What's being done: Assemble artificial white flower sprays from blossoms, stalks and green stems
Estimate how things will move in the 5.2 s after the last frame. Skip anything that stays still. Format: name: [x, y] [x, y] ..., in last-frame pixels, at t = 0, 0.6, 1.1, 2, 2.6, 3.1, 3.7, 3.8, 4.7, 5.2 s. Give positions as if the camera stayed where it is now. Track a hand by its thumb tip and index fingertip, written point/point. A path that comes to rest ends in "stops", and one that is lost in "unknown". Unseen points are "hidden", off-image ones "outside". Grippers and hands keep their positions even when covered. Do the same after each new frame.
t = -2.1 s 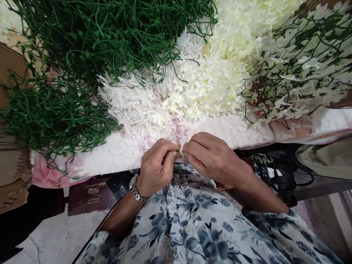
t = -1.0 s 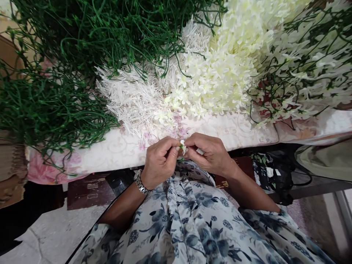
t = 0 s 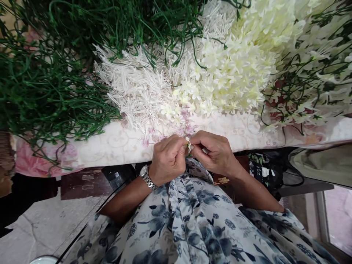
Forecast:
green stem with white blossoms: [188, 145] [189, 144] [189, 148] [189, 148] [182, 146] [152, 181] [134, 142] [136, 138] [153, 140] [174, 139]
small white blossom on a stalk: hidden hidden hidden hidden hidden hidden hidden hidden [191, 125] [186, 143]
left hand: [184, 145]/[189, 149] [184, 146]/[188, 147] [184, 149]/[187, 152] [185, 148]/[188, 154] [178, 145]/[179, 146] [164, 172]/[165, 176] [132, 152]/[131, 158] [134, 146]/[134, 151] [159, 145]/[159, 147] [182, 146]/[177, 145]
right hand: [195, 146]/[190, 148] [197, 146]/[192, 147] [198, 149]/[193, 151] [196, 147]/[193, 150] [198, 160]/[191, 155] [171, 177]/[159, 175] [185, 130]/[176, 131] [195, 124]/[185, 123] [196, 129]/[195, 129] [191, 144]/[190, 142]

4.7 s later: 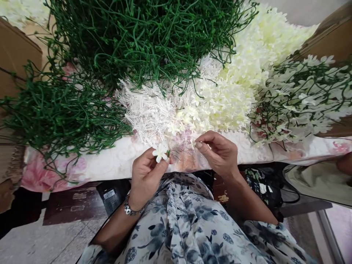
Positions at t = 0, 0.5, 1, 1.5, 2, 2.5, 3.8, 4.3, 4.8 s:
green stem with white blossoms: [161, 153] [180, 153] [183, 158] [181, 160] [182, 162] [183, 162] [181, 158] [184, 159] [185, 160]
small white blossom on a stalk: [194, 142] [191, 157] [191, 162] [196, 163] [190, 164] [189, 163] stops
left hand: [167, 159]/[167, 160] [186, 159]/[182, 159] [184, 164]/[186, 163] [184, 164]/[182, 161] [182, 167]/[185, 171] [181, 166]/[183, 171] [181, 163]/[180, 168] [182, 162]/[182, 169] [181, 162]/[182, 172]
right hand: [198, 145]/[198, 145] [195, 157]/[194, 155] [196, 161]/[190, 161] [202, 164]/[197, 163] [197, 167]/[193, 165] [196, 164]/[192, 167] [195, 163]/[190, 166] [195, 162]/[191, 165] [195, 163]/[193, 167]

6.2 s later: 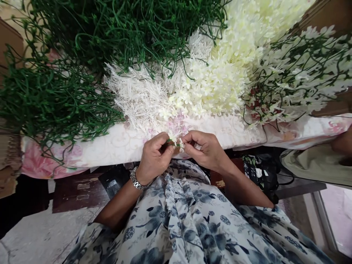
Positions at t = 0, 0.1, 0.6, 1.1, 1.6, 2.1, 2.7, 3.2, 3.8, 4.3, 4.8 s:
green stem with white blossoms: [174, 141] [174, 142] [173, 144] [175, 147] [173, 141] [170, 137] [173, 138] [175, 140] [175, 140] [174, 138] [183, 137]
small white blossom on a stalk: [181, 144] [183, 145] [182, 147] [180, 148] [177, 142] [175, 139] [179, 138] [180, 141] [179, 141] [181, 140] [192, 139]
left hand: [172, 146]/[168, 153] [173, 146]/[170, 153] [177, 150]/[175, 149] [175, 149]/[175, 153] [173, 145]/[170, 150] [173, 142]/[170, 145] [174, 144]/[169, 154] [178, 146]/[175, 155] [178, 145]/[175, 156] [175, 139]/[175, 146] [194, 139]/[185, 142]
right hand: [186, 145]/[183, 147] [186, 145]/[184, 148] [191, 149]/[184, 146] [187, 149]/[183, 150] [183, 142]/[181, 144] [182, 138]/[179, 141] [184, 138]/[183, 140] [185, 141]/[185, 144] [184, 141]/[185, 145] [187, 141]/[185, 144] [197, 140]/[195, 143]

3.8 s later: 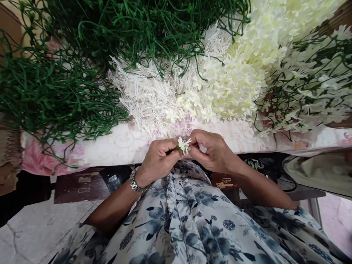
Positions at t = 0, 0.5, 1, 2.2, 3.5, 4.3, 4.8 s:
green stem with white blossoms: [183, 145] [182, 143] [192, 143] [195, 145] [312, 119] hidden hidden
small white blossom on a stalk: [186, 147] [189, 146] [201, 146] [206, 148] hidden hidden hidden
bunch of finished white flower sprays: [308, 84] [308, 84] [308, 84] [308, 84] [308, 84] [308, 84] [317, 76]
left hand: [186, 151]/[181, 162] [183, 145]/[182, 151] [204, 147]/[193, 148] [206, 149]/[198, 146] [206, 153]/[203, 131] [197, 154]/[199, 149] [199, 156]/[203, 152]
right hand: [192, 146]/[193, 152] [196, 148]/[193, 151] [207, 147]/[204, 151] [214, 150]/[210, 151] [308, 122]/[311, 126] outside [313, 75]/[338, 49]

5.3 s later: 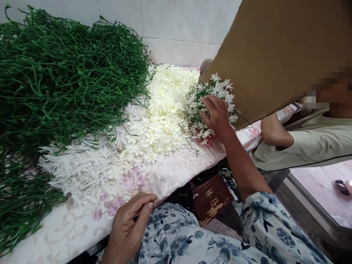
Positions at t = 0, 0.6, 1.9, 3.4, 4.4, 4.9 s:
bunch of finished white flower sprays: [211, 107] [209, 106] [202, 98] [201, 102] [149, 142] [149, 142]
left hand: [153, 205]/[158, 199] [152, 205]/[158, 202] [151, 205]/[155, 196] [153, 205]/[159, 201] [92, 228]/[100, 222] [75, 224]/[83, 214]
right hand: [201, 112]/[201, 99] [204, 127]/[217, 112] [245, 121]/[243, 115] [209, 97]/[212, 82] [181, 146]/[176, 145] [131, 169]/[130, 172]

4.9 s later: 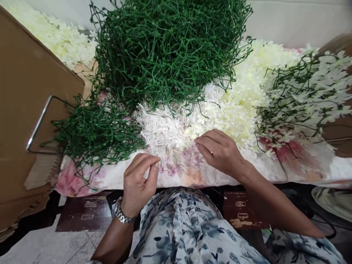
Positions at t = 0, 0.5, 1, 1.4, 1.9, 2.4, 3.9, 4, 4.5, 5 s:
thin green stem with bare tips: hidden hidden hidden hidden [152, 158] [153, 160] [166, 165] [175, 163] [186, 182] [170, 173]
left hand: [155, 166]/[161, 162] [144, 162]/[149, 159] [124, 150]/[125, 138] [119, 156]/[123, 159] [157, 177]/[161, 181] [146, 165]/[151, 161] [142, 173]/[148, 169] [142, 174]/[147, 168] [171, 173]/[175, 168] [171, 175]/[176, 172]
right hand: [200, 144]/[197, 146] [187, 143]/[187, 148] [197, 149]/[195, 148] [198, 152]/[196, 152] [201, 155]/[197, 150] [176, 167]/[171, 165] [174, 168]/[173, 171] [182, 163]/[181, 166] [195, 184]/[191, 185] [209, 167]/[203, 161]

